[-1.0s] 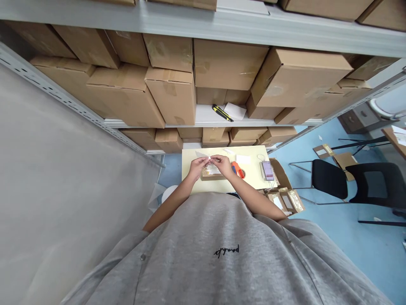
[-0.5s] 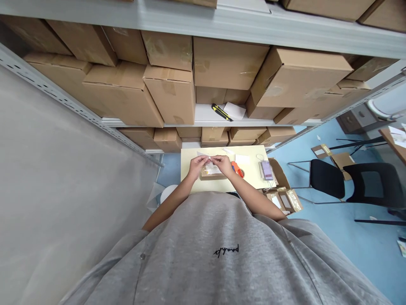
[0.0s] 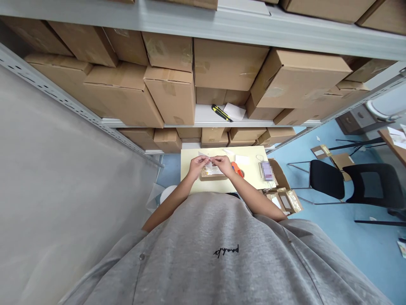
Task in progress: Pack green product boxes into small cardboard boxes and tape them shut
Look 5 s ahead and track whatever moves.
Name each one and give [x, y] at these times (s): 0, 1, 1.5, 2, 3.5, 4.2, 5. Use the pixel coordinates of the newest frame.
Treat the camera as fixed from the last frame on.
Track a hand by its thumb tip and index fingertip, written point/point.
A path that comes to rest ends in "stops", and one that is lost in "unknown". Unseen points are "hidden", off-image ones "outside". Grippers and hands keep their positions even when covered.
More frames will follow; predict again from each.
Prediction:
white shipping label: [206, 157] [210, 161] [212, 159] [209, 158] [217, 167] [216, 168] [215, 170]
translucent label backing paper: hidden [203, 163] [189, 166] hidden hidden hidden hidden
left hand: [209, 159]/[209, 159] [198, 165]/[198, 165] [191, 169]/[188, 169] unknown
right hand: [210, 159]/[208, 161] [217, 161]/[214, 161] [221, 157]/[219, 158] [215, 158]/[214, 160] [224, 163]/[224, 161] [225, 165]/[223, 163] [222, 171]/[220, 163]

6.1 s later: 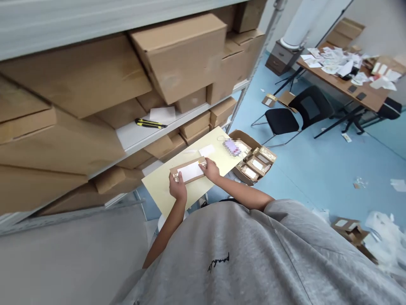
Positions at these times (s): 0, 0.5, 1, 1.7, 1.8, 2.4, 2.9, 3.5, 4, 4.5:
white shipping label: [190, 172] [263, 156] [280, 160] [264, 162] [264, 163] [266, 162] [266, 162] [266, 162] [266, 162] hidden
small taped cardboard box: [189, 172] [264, 155] [280, 160] [264, 162] stops
left hand: [180, 173]/[173, 172] [254, 150]/[244, 146] [274, 154]/[269, 151] [260, 160]/[256, 155] [260, 160]/[255, 155] [278, 162]/[277, 161] [287, 165]/[285, 166] [239, 187]/[239, 184] [197, 235]/[194, 230] [178, 290]/[172, 286]
right hand: [200, 165]/[204, 159] [273, 157]/[276, 153] [289, 165]/[290, 164] [270, 167]/[272, 167] [270, 167]/[272, 167] [287, 172]/[286, 169] [300, 176]/[295, 172] [266, 177]/[260, 175] [220, 201]/[214, 202] [184, 239]/[181, 242]

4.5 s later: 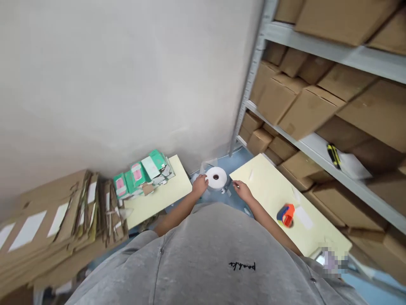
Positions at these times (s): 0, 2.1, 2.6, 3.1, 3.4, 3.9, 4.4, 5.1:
green product box: [138, 175] [185, 167] [257, 186] [268, 194] [266, 193] [266, 193] [267, 196] [266, 193]
left hand: [206, 180]/[207, 177] [177, 178]/[178, 164] [243, 185]/[250, 177] [257, 189]/[265, 184] [254, 182]/[261, 179] [254, 173]/[255, 169] [255, 181]/[252, 180] [254, 181]/[255, 178]

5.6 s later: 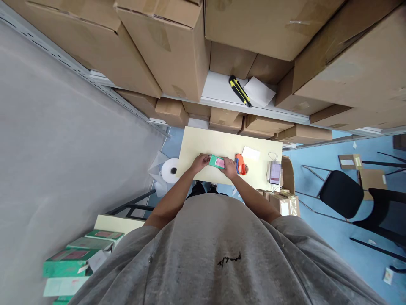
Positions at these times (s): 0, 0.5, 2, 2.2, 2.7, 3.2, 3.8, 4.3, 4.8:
green product box: [218, 163] [215, 162] [211, 161] [211, 161] [213, 161] [209, 160] [215, 158] [210, 160] [209, 157]
right hand: [220, 168]/[221, 159] [217, 169]/[217, 158] [216, 168]/[216, 156] [216, 167]/[217, 156] [218, 167]/[220, 156] [218, 164]/[220, 154] [224, 155]/[225, 154] [219, 159]/[220, 155] [209, 167]/[208, 153]

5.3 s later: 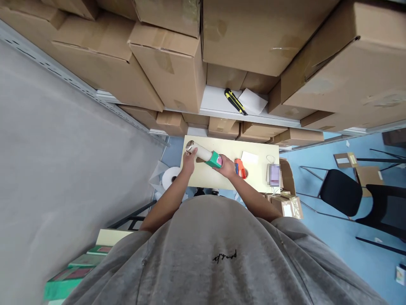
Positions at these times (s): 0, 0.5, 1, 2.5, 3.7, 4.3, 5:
green product box: [216, 160] [219, 159] [215, 157] [230, 170] stops
white bottle: [200, 152] [190, 147] [195, 154] [211, 159] [222, 159] [218, 158] [211, 160]
left hand: [198, 149]/[195, 145] [181, 140]/[192, 142] [191, 148]/[198, 150] [207, 152]/[211, 152] [216, 153]/[218, 154] [210, 152]/[214, 155] [205, 153]/[207, 150]
right hand: [213, 168]/[217, 157] [218, 165]/[222, 154] [213, 164]/[219, 152] [216, 156]/[218, 145] [228, 156]/[224, 146] [224, 157]/[216, 150] [215, 158]/[211, 150]

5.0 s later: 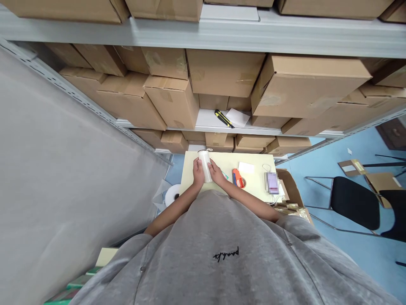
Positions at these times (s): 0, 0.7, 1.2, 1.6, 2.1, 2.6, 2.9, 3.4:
green product box: [225, 175] [225, 175] [225, 175] [225, 175] [225, 175] [211, 168] stops
white bottle: [205, 166] [203, 166] [202, 165] [202, 165] [198, 168] [189, 162] [191, 158] [196, 159]
right hand: [208, 163]/[206, 158] [203, 166]/[203, 167] [204, 167]/[204, 163] [206, 164]/[203, 161] [200, 173]/[199, 166] [211, 177]/[215, 165] stops

